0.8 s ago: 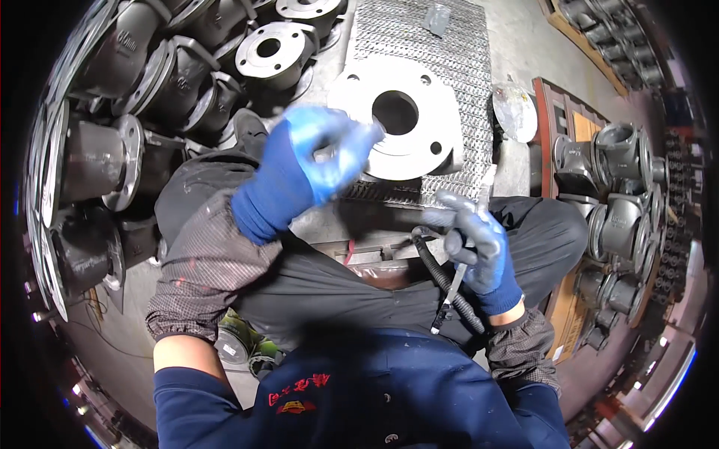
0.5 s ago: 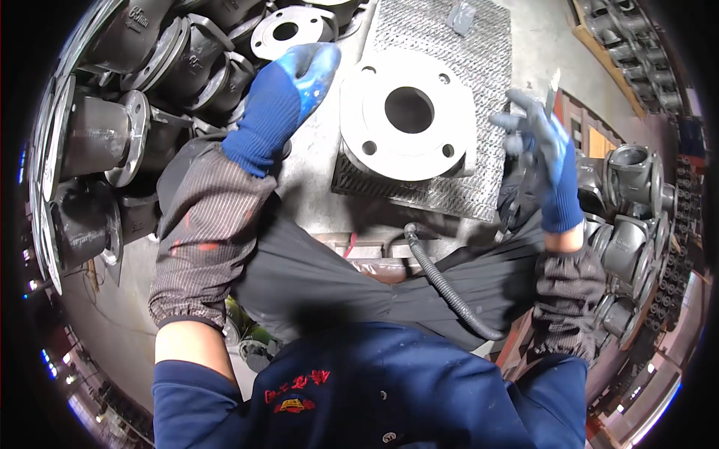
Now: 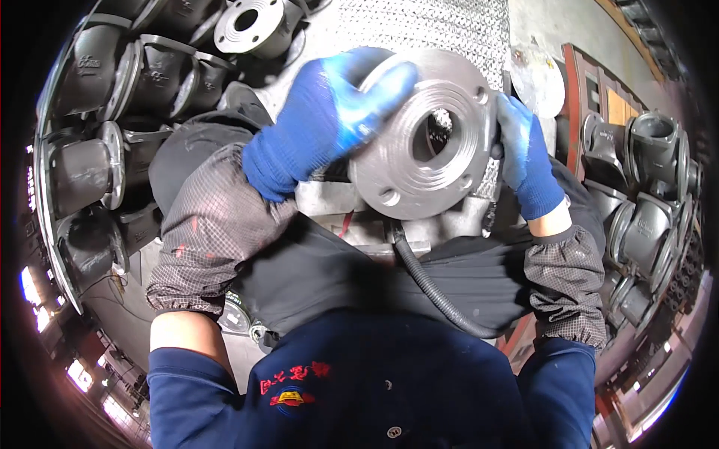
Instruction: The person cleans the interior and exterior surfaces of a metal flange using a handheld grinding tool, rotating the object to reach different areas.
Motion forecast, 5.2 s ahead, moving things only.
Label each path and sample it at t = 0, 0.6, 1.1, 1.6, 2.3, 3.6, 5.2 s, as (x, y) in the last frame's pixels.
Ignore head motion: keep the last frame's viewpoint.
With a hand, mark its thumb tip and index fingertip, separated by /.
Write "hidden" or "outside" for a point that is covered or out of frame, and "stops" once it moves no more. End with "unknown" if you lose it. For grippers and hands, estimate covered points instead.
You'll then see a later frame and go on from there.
gray flanged metal valve body: (425, 132) (431, 150) (418, 147) (427, 105) (419, 88) (387, 102) (357, 108)
long thin metal file tool: (498, 155) (510, 161) (532, 143) (502, 127) (517, 141) (563, 153) (451, 142)
left hand: (411, 80)/(395, 64) (450, 153)/(441, 115) (338, 115)/(351, 81) (412, 127)/(392, 54) (432, 157)/(384, 40) (454, 96)/(393, 32) (265, 85)/(282, 66)
right hand: (498, 100)/(481, 109) (520, 115)/(499, 104) (532, 109)/(512, 88) (499, 57)/(469, 59) (510, 99)/(508, 88) (526, 138)/(529, 123) (449, 107)/(437, 87)

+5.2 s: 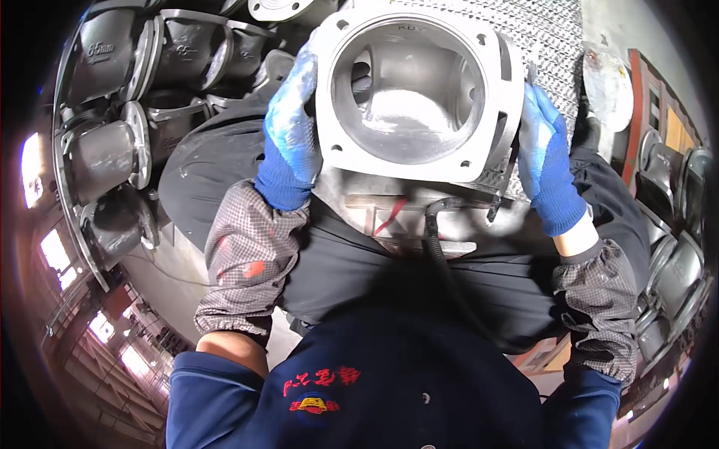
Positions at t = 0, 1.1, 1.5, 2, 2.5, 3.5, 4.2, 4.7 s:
gray flanged metal valve body: (413, 99) (383, 75) (397, 85) (401, 87) (461, 97) (465, 78) (426, 75) (418, 52)
long thin metal file tool: (515, 146) (490, 107) (504, 128) (502, 141) (541, 167) (538, 152) (508, 153) (499, 147)
left hand: (301, 64)/(323, 40) (287, 58)/(306, 45) (292, 54)/(319, 42) (297, 40)/(321, 37) (366, 24)/(389, 25) (376, 9)/(410, 4) (346, 58)/(348, 16) (335, 30)/(338, 7)
right hand: (517, 105)/(505, 79) (482, 30)/(467, 39) (499, 46)/(477, 58) (491, 73)/(486, 71) (547, 112)/(536, 95) (558, 66)/(534, 61) (520, 55)/(489, 48) (517, 67)/(494, 59)

